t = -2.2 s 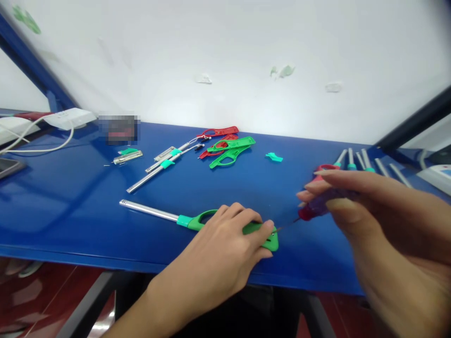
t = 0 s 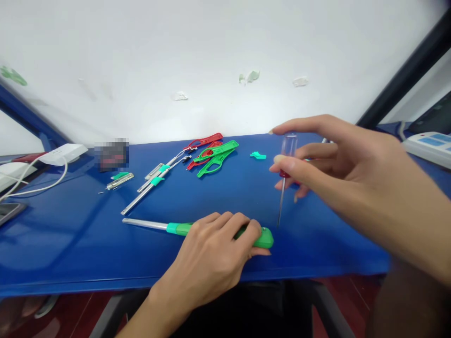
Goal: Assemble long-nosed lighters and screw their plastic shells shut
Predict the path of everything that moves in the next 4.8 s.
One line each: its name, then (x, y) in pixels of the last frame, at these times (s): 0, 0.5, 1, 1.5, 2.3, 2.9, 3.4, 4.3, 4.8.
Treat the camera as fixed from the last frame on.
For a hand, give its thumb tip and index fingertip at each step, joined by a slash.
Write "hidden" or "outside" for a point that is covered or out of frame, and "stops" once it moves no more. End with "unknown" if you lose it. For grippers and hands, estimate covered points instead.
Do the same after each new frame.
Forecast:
screwdriver with clear and red handle: (284, 177) (281, 175) (275, 177) (269, 179) (263, 180) stops
left hand: (271, 248)/(258, 232) (268, 243)/(258, 231) (263, 241)/(258, 230) (259, 237)/(257, 227) (256, 236)/(258, 226) (253, 234)/(259, 225) stops
right hand: (277, 158)/(271, 136) (274, 155)/(270, 128) (266, 160)/(261, 137) (262, 164)/(253, 134) (255, 162)/(247, 135) (249, 164)/(246, 134) (255, 161)/(251, 134) stops

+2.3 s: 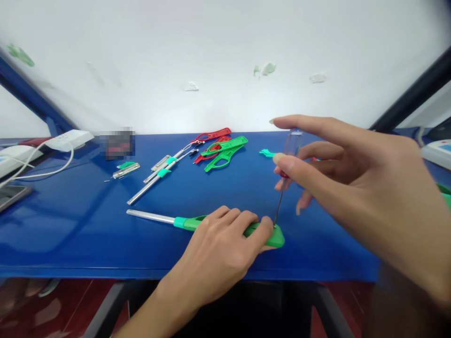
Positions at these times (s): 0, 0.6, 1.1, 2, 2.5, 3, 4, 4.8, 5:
screwdriver with clear and red handle: (284, 176) (285, 177) (287, 178) (287, 175) (286, 175) (286, 176) (286, 174) (292, 181) (295, 180)
right hand: (277, 156)/(269, 126) (271, 157)/(268, 125) (278, 154)/(273, 125) (275, 153)/(272, 123) (274, 154)/(270, 126) (274, 155)/(269, 132) (281, 145)/(269, 122) (285, 147)/(275, 138) (300, 142)/(286, 129)

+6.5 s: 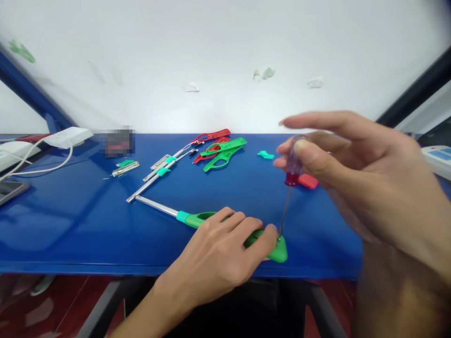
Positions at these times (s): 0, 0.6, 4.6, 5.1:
green long-nosed lighter: (203, 222) (203, 221) (205, 220) (209, 212)
right hand: (291, 146)/(282, 125) (275, 150)/(283, 157) unknown

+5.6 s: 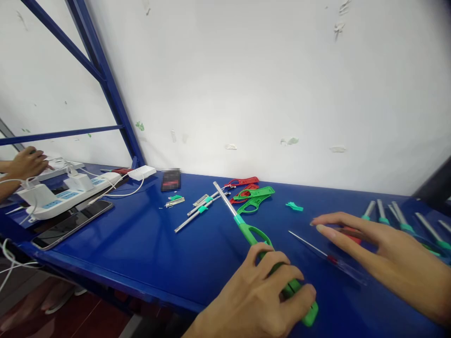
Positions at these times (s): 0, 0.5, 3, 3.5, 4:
green long-nosed lighter: (257, 240) (250, 232) (290, 248) stops
left hand: (305, 291)/(309, 291) (295, 281)/(300, 287) (343, 320)/(289, 242) (352, 325)/(281, 242) (344, 314)/(282, 242)
right hand: (318, 232)/(311, 226) (265, 244)/(249, 234) unknown

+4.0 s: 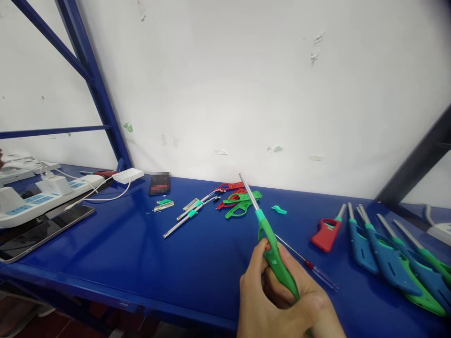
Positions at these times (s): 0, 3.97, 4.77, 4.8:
metal nozzle tube with teal collar and wires: (192, 214) hidden (215, 252) (214, 251)
green plastic shell half: (242, 206) hidden (230, 248) (230, 248)

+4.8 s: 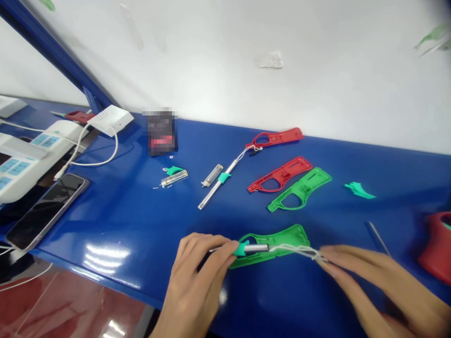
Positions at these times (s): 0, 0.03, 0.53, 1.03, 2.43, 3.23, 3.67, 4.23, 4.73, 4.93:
metal nozzle tube with teal collar and wires: (252, 249) (250, 246) (252, 256) (253, 257) (225, 236) (222, 234) (223, 236) (225, 238) stops
green plastic shell half: (273, 244) (273, 244) (273, 253) (275, 256) (226, 282) (254, 262) (259, 270) (278, 250) (256, 260) (256, 260)
left hand: (221, 252)/(239, 246) (219, 253)/(237, 246) (217, 258)/(241, 246) (215, 259)/(242, 252) (203, 251)/(211, 240) (202, 252)/(208, 241) (203, 252)/(209, 242) (203, 253)/(211, 243) stops
right hand: (310, 273)/(304, 240) (309, 272)/(303, 238) (310, 274)/(300, 249) (311, 280)/(304, 257) (266, 328)/(242, 310) (265, 311)/(258, 278) (325, 283)/(290, 261) (304, 288)/(292, 252) (293, 292)/(273, 272) (312, 283)/(294, 268)

